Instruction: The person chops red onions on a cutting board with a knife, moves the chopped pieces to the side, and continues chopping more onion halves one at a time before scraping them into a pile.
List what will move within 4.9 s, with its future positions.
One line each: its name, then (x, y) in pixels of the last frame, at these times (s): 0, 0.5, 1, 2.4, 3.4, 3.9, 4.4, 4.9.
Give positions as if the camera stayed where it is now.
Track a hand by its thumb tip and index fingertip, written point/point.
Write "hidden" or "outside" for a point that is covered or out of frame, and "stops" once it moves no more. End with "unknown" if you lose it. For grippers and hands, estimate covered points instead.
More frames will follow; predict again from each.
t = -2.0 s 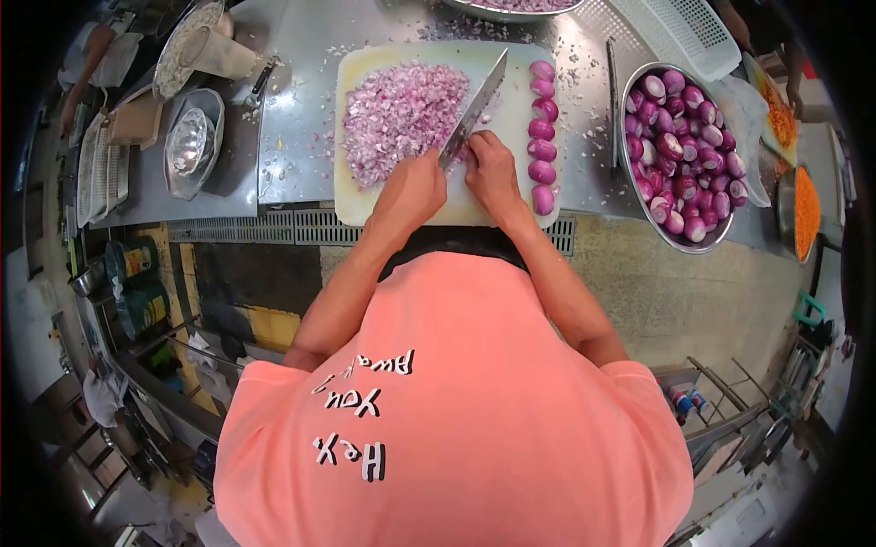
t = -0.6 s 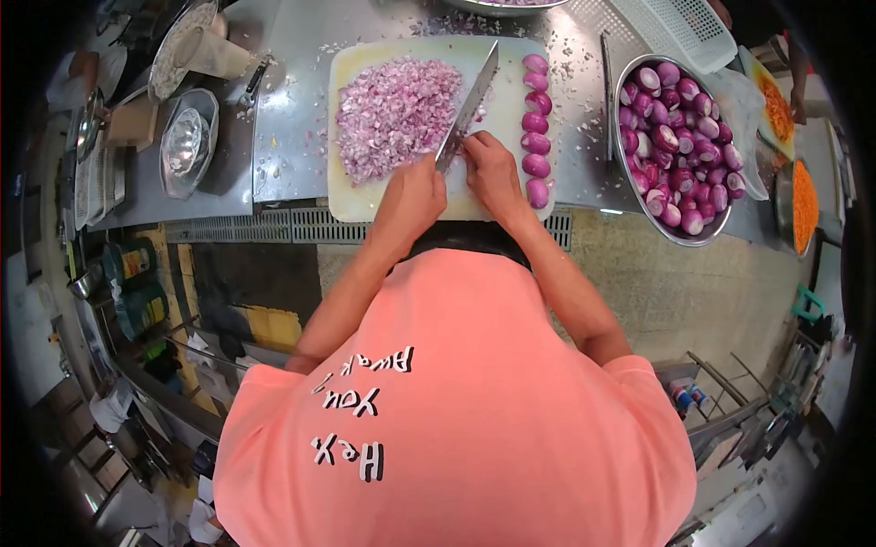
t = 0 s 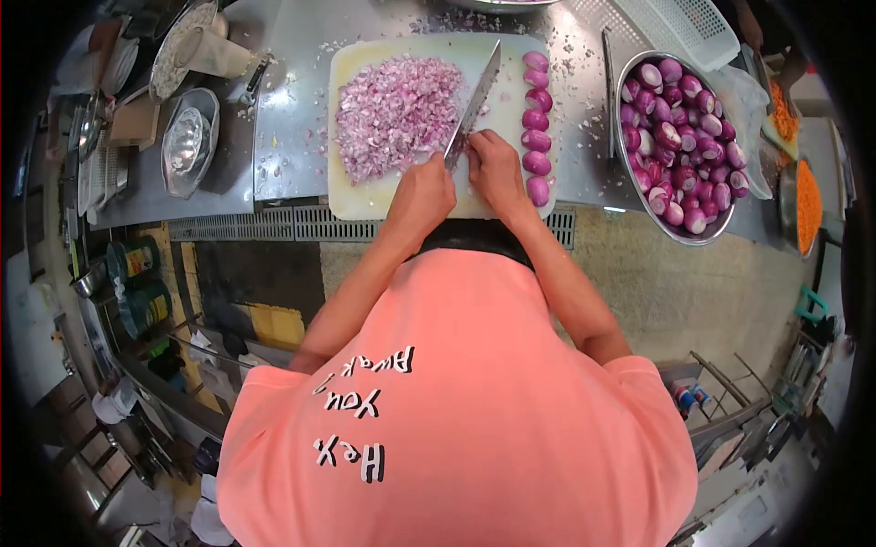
steel cleaver with wooden handle: (472, 107) (461, 126) (429, 146) (449, 99) (463, 91) (466, 89) (461, 95) (462, 101)
red onion half: (538, 191) (538, 191) (506, 188) (445, 140) (450, 142) (453, 145) (446, 145) (454, 146)
left hand: (446, 168)/(439, 167) (427, 177)/(422, 179) (393, 197)/(386, 196) (421, 159)/(416, 154) (430, 149)/(425, 149) (436, 148)/(428, 148) (428, 157)/(424, 154) (429, 165)/(425, 163)
right hand: (474, 145)/(472, 142) (551, 166)/(551, 159) (512, 193)/(516, 182) (460, 142)/(450, 135) (465, 143)/(458, 136) (466, 146)/(462, 141) (462, 142)/(456, 135) (464, 141)/(458, 134)

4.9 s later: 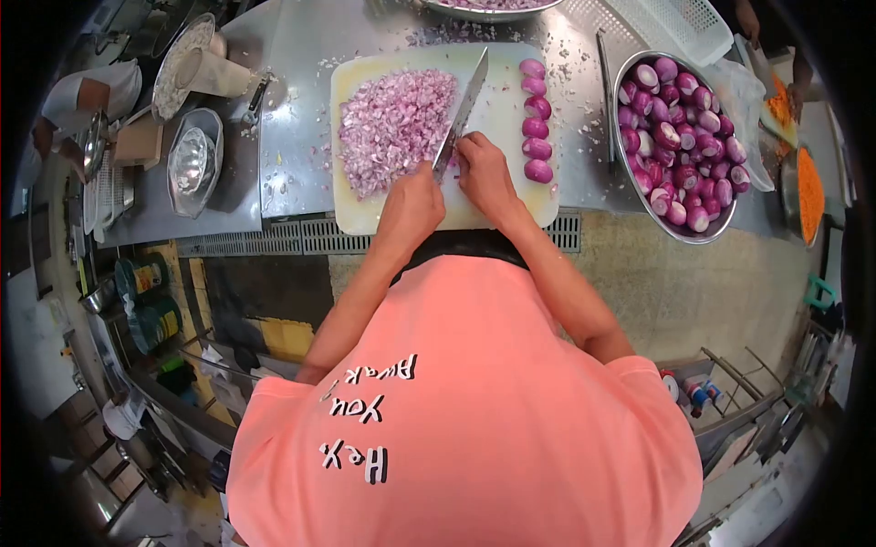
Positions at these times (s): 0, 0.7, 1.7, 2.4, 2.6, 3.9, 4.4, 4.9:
steel cleaver with wooden handle: (461, 114) (448, 115) (472, 117) (422, 133) (464, 183) (450, 119) (458, 119) (459, 122)
red onion half: (538, 171) (538, 171) (538, 171) (536, 168) (519, 172) (454, 154) (456, 154) (460, 155)
left hand: (432, 179)/(428, 177) (424, 177)/(418, 176) (443, 178)/(437, 177) (402, 196)/(397, 193) (418, 229)/(412, 225) (428, 182)/(423, 181) (440, 181)/(430, 179) (437, 183)/(431, 184)
right hand: (466, 153)/(459, 146) (464, 158)/(459, 152) (474, 159)/(469, 154) (542, 173)/(544, 161) (525, 175)/(529, 163) (466, 154)/(458, 143) (468, 153)/(464, 147) (473, 152)/(467, 143)

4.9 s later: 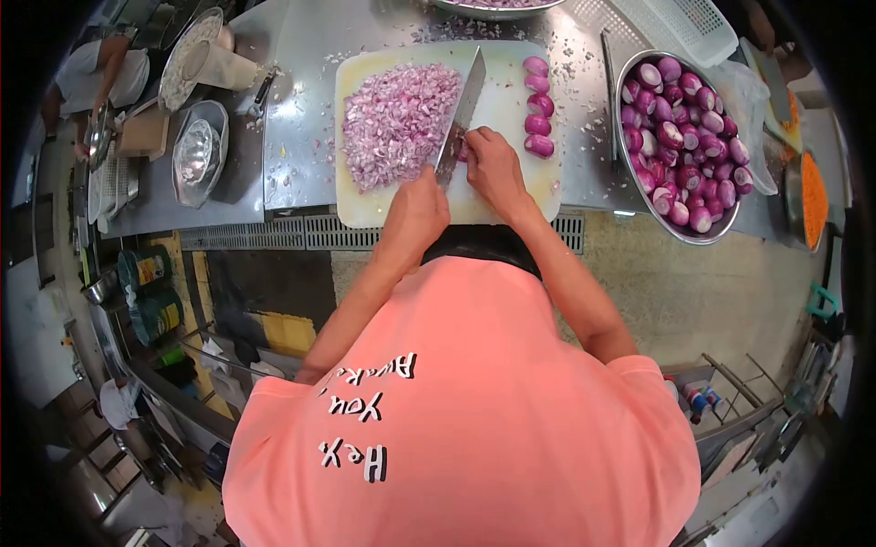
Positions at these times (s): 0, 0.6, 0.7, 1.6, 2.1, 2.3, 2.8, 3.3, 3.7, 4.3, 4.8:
steel cleaver with wooden handle: (461, 116) (465, 110) (468, 108) (456, 110) (461, 109) (467, 109) (476, 108) (479, 103) (461, 193) (418, 133) (459, 125)
red onion half: (539, 145) (539, 145) (539, 145) (539, 145) (539, 145) (539, 145) (539, 145) (539, 145) (539, 145) (508, 148) (464, 144)
left hand: (438, 176)/(432, 178) (434, 174)/(430, 171) (436, 171)/(432, 166) (430, 175)/(425, 170) (433, 175)/(432, 171) (439, 171)/(436, 166) (447, 166)/(442, 163) (454, 156)/(446, 159) (401, 229)/(397, 228) (389, 184)/(381, 189) (424, 183)/(419, 181)
right hand: (475, 147)/(469, 138) (473, 150)/(466, 143) (474, 148)/(466, 140) (474, 144)/(471, 138) (471, 147)/(468, 142) (473, 149)/(470, 145) (479, 148)/(474, 146) (491, 149)/(487, 144) (580, 145)/(582, 137) (513, 149)/(514, 138) (476, 144)/(468, 134)

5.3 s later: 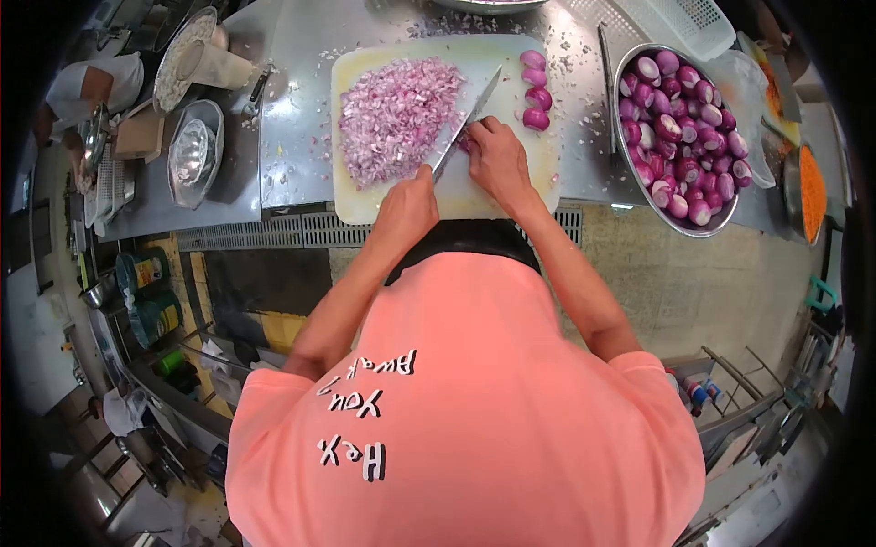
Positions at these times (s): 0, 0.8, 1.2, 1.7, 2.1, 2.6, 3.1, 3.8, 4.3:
steel cleaver with wooden handle: (467, 123) (466, 142) (465, 159) (458, 145) (444, 137) (459, 139) (479, 118) (476, 110) (484, 104)
left hand: (426, 189)/(420, 184) (414, 204)/(412, 200) (415, 207)/(414, 200) (409, 204)/(407, 200) (401, 209)/(399, 204) (413, 205)/(410, 200) (436, 176)/(435, 173) (444, 165)/(439, 159) (455, 160)/(451, 155)
right hand: (479, 140)/(471, 131) (484, 145)/(482, 138) (485, 149)/(483, 142) (483, 148)/(483, 143) (480, 143)/(477, 137) (480, 142)/(475, 137) (483, 145)/(478, 140) (476, 152)/(470, 147) (479, 152)/(476, 150)

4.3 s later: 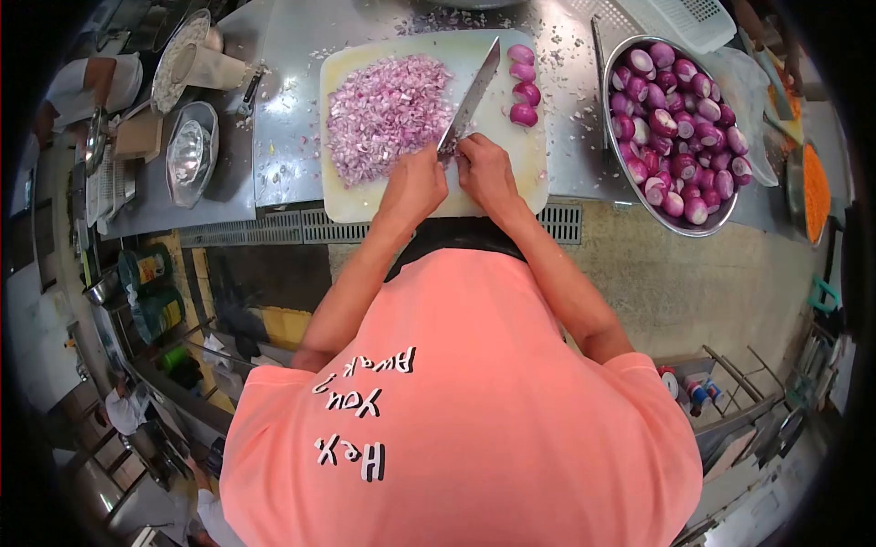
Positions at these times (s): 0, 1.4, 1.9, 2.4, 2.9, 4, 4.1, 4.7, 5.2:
steel cleaver with wooden handle: (468, 101) (361, 82) (346, 91) (313, 173) (367, 127) (339, 45) (333, 66) (371, 109) (379, 118)
pile of chopped red onion: (387, 115) (391, 119) (400, 126) (378, 137) (389, 123) (424, 106) (416, 108) (400, 131) (394, 143)
left hand: (439, 158)/(435, 153) (329, 133)/(327, 129) (335, 148)/(333, 147) (319, 223)/(323, 228) (381, 181)/(381, 177) (320, 107)/(317, 113) (309, 117)/(305, 122) (317, 148)/(328, 134) (358, 178)/(356, 180)
right hand: (465, 149)/(461, 148) (451, 135)/(445, 124) (399, 74)/(404, 65) (403, 111)/(396, 87) (388, 97)/(385, 83) (476, 86)/(479, 68) (439, 106)/(449, 79) (469, 98)/(470, 81) (417, 111)/(410, 99)

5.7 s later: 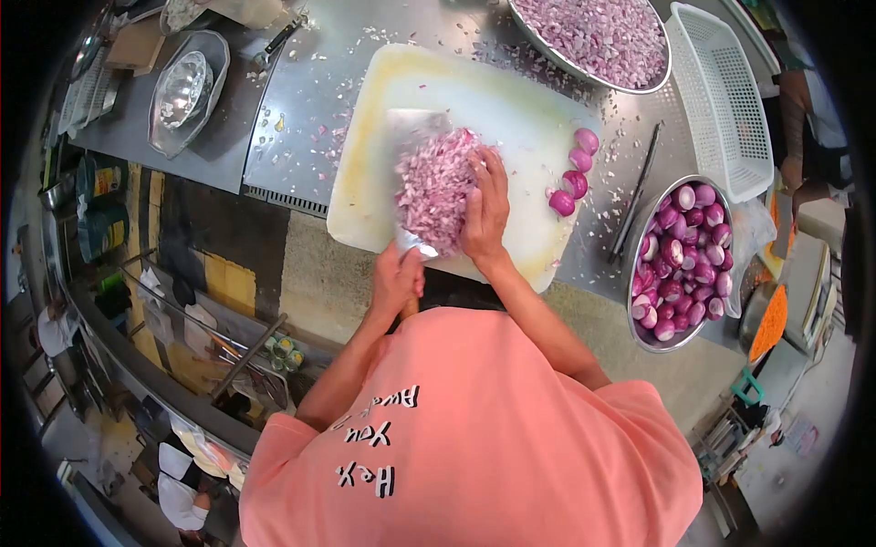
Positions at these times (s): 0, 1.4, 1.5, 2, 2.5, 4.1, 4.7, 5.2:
steel cleaver with wooden handle: (418, 181) (467, 74) (490, 104) (376, 92) (374, 157) (411, 179) (378, 148) (429, 139)
pile of chopped red onion: (438, 187) (490, 132) (488, 146) (453, 198) (459, 210) hidden hidden hidden
red onion half: (561, 202) (561, 202) (561, 202) (561, 202) (561, 202) (561, 202) (517, 188) (436, 150)
left hand: (416, 244)/(416, 250) (393, 107)/(399, 100) (418, 124)/(428, 115) (327, 148)/(327, 145) (351, 222)/(347, 222) (386, 220)/(390, 236) (362, 210)/(359, 212) (392, 196)/(381, 193)
right hand: (473, 185)/(473, 152) (448, 234)/(469, 194) (461, 226)/(485, 198) (486, 188)/(507, 166) (477, 233)/(507, 197) (633, 1)/outside (516, 192)/(528, 179) (450, 151)/(448, 142)

